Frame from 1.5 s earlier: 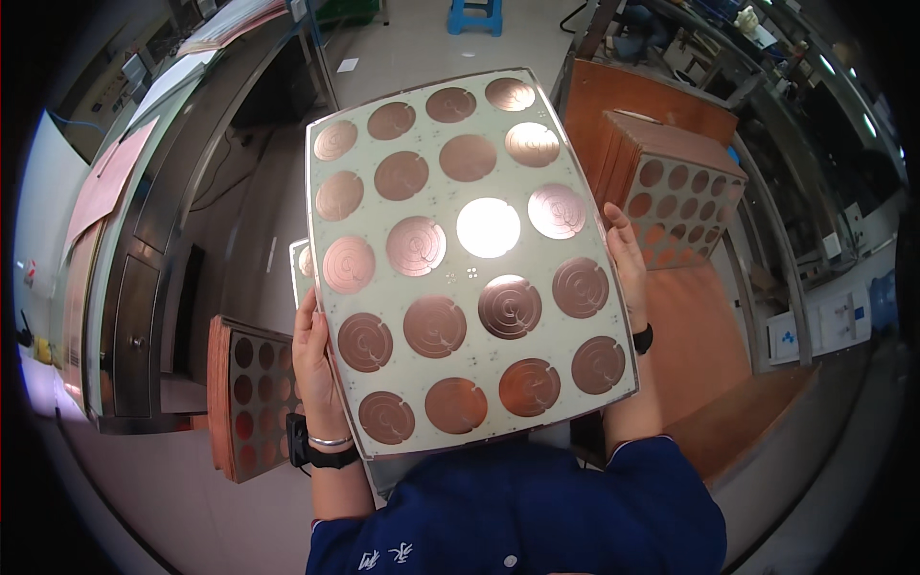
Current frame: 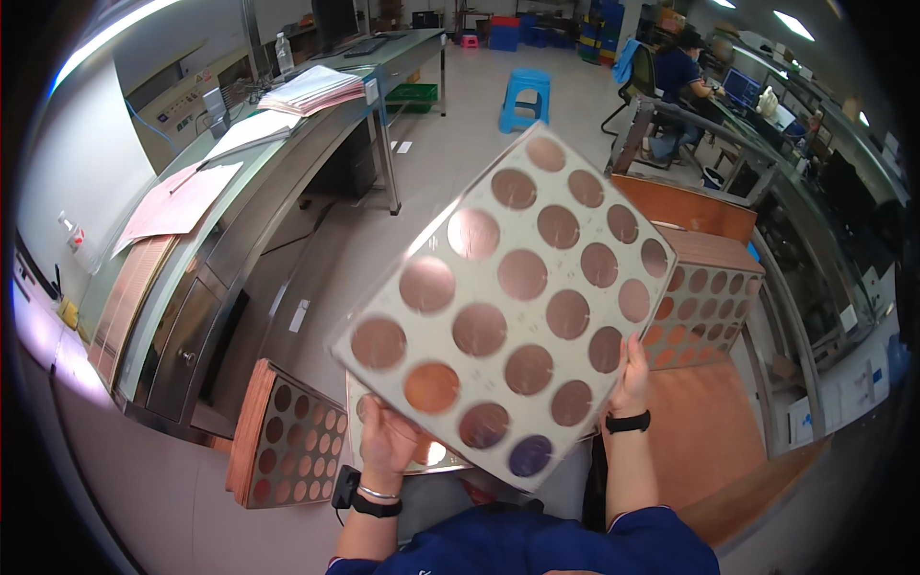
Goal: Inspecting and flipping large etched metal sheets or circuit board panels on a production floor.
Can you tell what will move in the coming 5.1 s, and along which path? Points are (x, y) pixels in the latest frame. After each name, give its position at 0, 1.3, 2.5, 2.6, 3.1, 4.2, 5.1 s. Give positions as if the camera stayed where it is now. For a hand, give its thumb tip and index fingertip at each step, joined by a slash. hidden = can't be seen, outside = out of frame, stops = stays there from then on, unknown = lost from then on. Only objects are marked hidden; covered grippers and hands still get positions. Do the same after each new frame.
pale green circuit panel with copper circles: (523, 305) (508, 378) (618, 284) (668, 300) (716, 402) (702, 317) (687, 314)
pale green circuit panel with copper circles: (424, 448) (424, 448) (424, 448) (424, 448) (424, 448) (424, 448) (450, 381)
left hand: (370, 394)/(390, 369) (359, 402)/(353, 386) (467, 405)/(473, 378) (463, 410)/(469, 390) (438, 419)/(448, 411) (397, 421)/(406, 413) (346, 420)/(346, 420)
right hand: (632, 336)/(616, 322) (674, 344)/(656, 331) (661, 380)/(669, 353) (714, 389)/(725, 367) (739, 421)/(751, 410) (643, 332)/(669, 318) (569, 394)/(570, 371)

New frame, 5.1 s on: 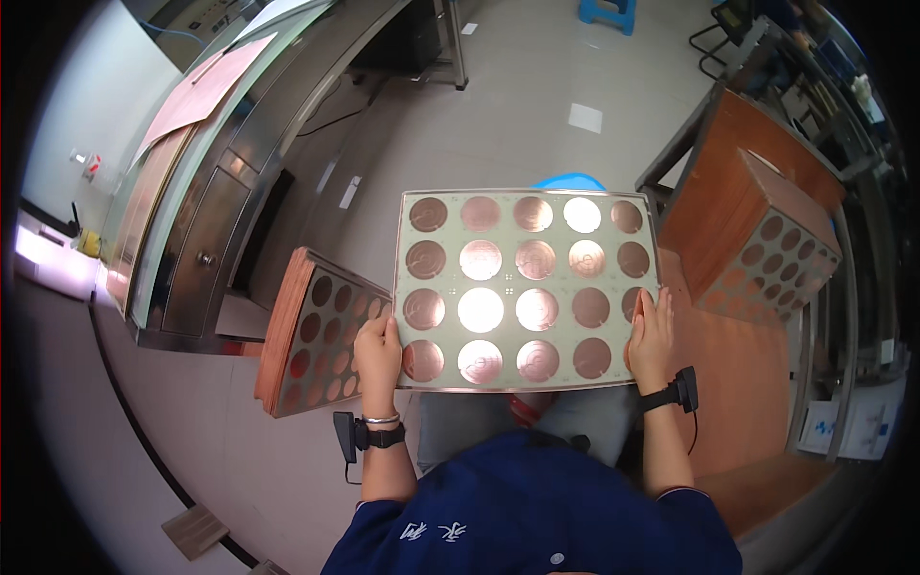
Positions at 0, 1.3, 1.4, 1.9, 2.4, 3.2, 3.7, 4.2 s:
pale green circuit panel with copper circles: (523, 287) (555, 254) (544, 228) (512, 264) (550, 220) (547, 274) (548, 291) (558, 346)
left hand: (390, 320)/(390, 318) (336, 308)/(368, 271) (372, 315)/(397, 272) (410, 312)/(420, 282) (394, 306)/(431, 276) (389, 319)/(395, 305) (359, 320)/(376, 315) (353, 296)/(354, 279)
right hand: (641, 318)/(646, 292) (721, 296)/(705, 290) (701, 297)/(688, 295) (720, 294)/(692, 264) (666, 283)/(664, 247) (736, 301)/(720, 275) (716, 306)/(695, 294) (743, 303)/(733, 281)

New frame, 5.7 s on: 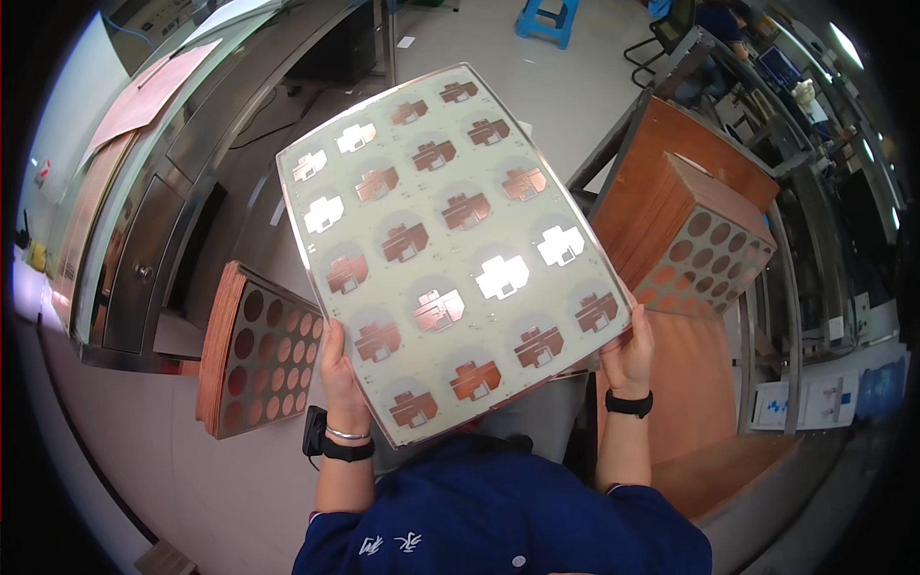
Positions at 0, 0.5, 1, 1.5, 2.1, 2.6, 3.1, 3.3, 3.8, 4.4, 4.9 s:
pale green circuit panel with copper circles: (443, 247) (443, 246) (490, 269) (515, 206) (496, 309) (543, 309) (576, 316) (622, 281) (702, 239) (712, 359) (726, 293)
left hand: (331, 321)/(352, 298) (334, 327)/(347, 299) (333, 324)/(374, 296) (364, 331)/(368, 296) (281, 338)/(293, 329) (318, 334)/(320, 323) (336, 323)/(360, 310) (344, 313)/(371, 298) (504, 340)/(512, 306) (434, 336)/(446, 327) (424, 334)/(435, 326)
right hand: (643, 303)/(611, 280) (636, 308)/(606, 294) (623, 301)/(602, 281) (611, 308)/(598, 282) (672, 299)/(671, 280) (681, 296)/(661, 270) (659, 306)/(632, 280) (638, 324)/(607, 293) (696, 345)/(694, 322) (722, 386)/(730, 378) (702, 273)/(725, 273)

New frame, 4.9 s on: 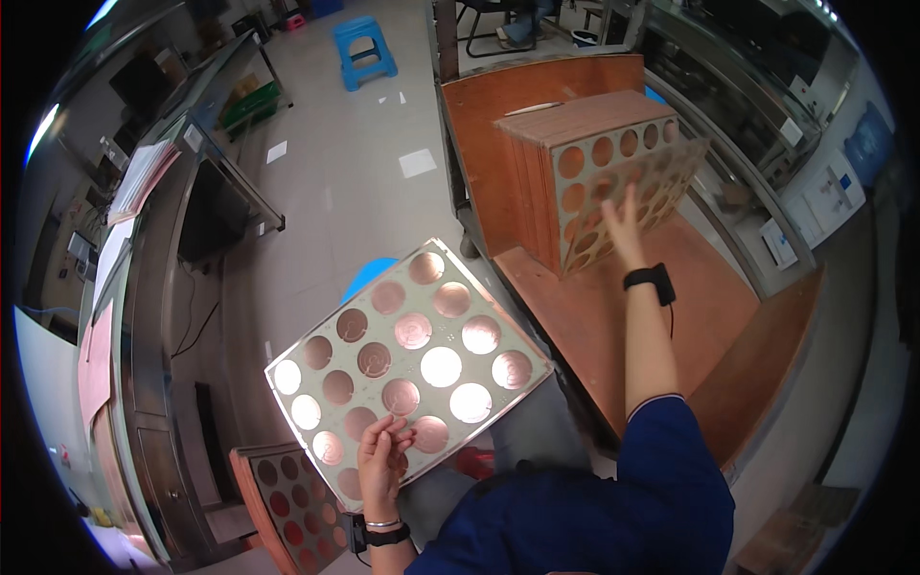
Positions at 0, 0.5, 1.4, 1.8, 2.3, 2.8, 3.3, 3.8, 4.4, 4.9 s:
pale green circuit panel with copper circles: (635, 206) (608, 190) (590, 207) stops
pale green circuit panel with copper circles: (408, 365) (408, 365) (392, 379) (380, 376) (399, 383) (388, 384) (405, 382) (361, 373) (368, 338) (390, 319)
left hand: (383, 433)/(390, 419) (347, 460)/(351, 447) (309, 466)/(319, 456) (302, 481)/(309, 469) (299, 483)/(312, 479) (273, 495)/(280, 492) (288, 471)/(267, 450) (295, 480)/(296, 446) (331, 470)/(335, 441) (294, 473)/(309, 437)
right hand: (603, 202)/(630, 181) (555, 230)/(582, 201) (496, 323)/(488, 301) (503, 312)/(495, 290) (523, 286)/(507, 291) (553, 267)/(544, 250) (558, 270)/(515, 250) (508, 300)/(480, 302) (570, 265)/(516, 259) (520, 299)/(497, 282)

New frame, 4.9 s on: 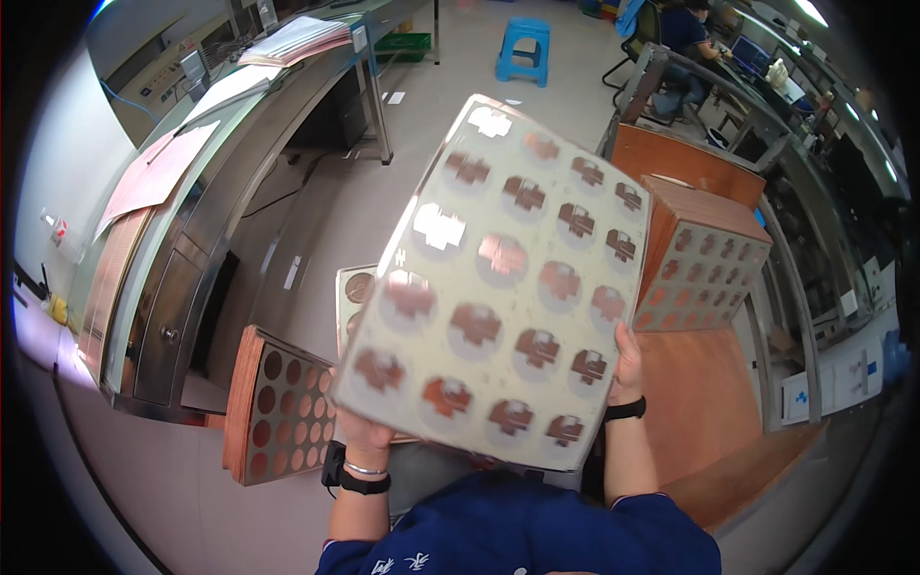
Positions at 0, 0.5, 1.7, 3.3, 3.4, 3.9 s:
pale green circuit panel with copper circles: (503, 285) (492, 279) (477, 332) (446, 275) (446, 276) (581, 254)
left hand: (331, 373)/(372, 347) (373, 385)/(373, 357) (300, 391)/(310, 384) (343, 371)/(361, 345) (341, 369)/(360, 343) (359, 347)/(373, 314)
right hand: (620, 324)/(605, 302) (664, 318)/(651, 295) (657, 325)/(659, 303) (587, 373)/(583, 338) (585, 378)/(580, 343) (637, 374)/(637, 347)

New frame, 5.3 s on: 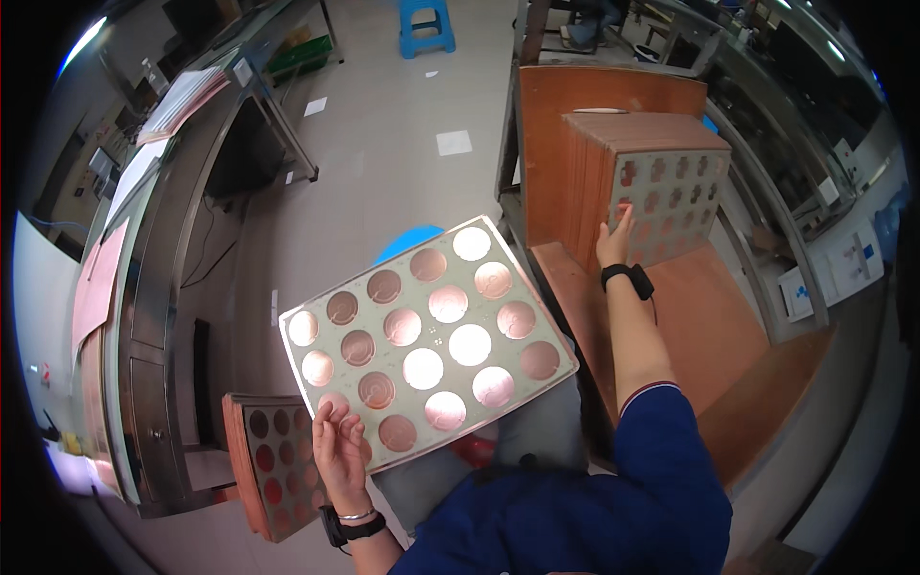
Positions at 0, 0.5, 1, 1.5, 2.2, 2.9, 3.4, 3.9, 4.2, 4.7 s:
pale green circuit panel with copper circles: (427, 342) (427, 342) (417, 349) (410, 339) (434, 347) (389, 316) (404, 329) (410, 311) (419, 316) (427, 298)
left hand: (324, 424)/(327, 404) (299, 434)/(298, 422) (314, 424)/(318, 412) (301, 434)/(304, 420) (272, 450)/(285, 419) (302, 421)/(310, 397) (303, 416)/(319, 395) (280, 407)/(291, 388) (271, 405)/(267, 394) (299, 398)/(293, 364)
right hand: (599, 223)/(632, 204) (557, 282)/(555, 261) (527, 317)/(520, 295) (535, 308)/(531, 282) (581, 278)/(564, 280) (575, 277)/(540, 273) (544, 291)/(518, 295) (551, 256)/(531, 239) (580, 233)/(578, 220) (566, 243)/(548, 210)

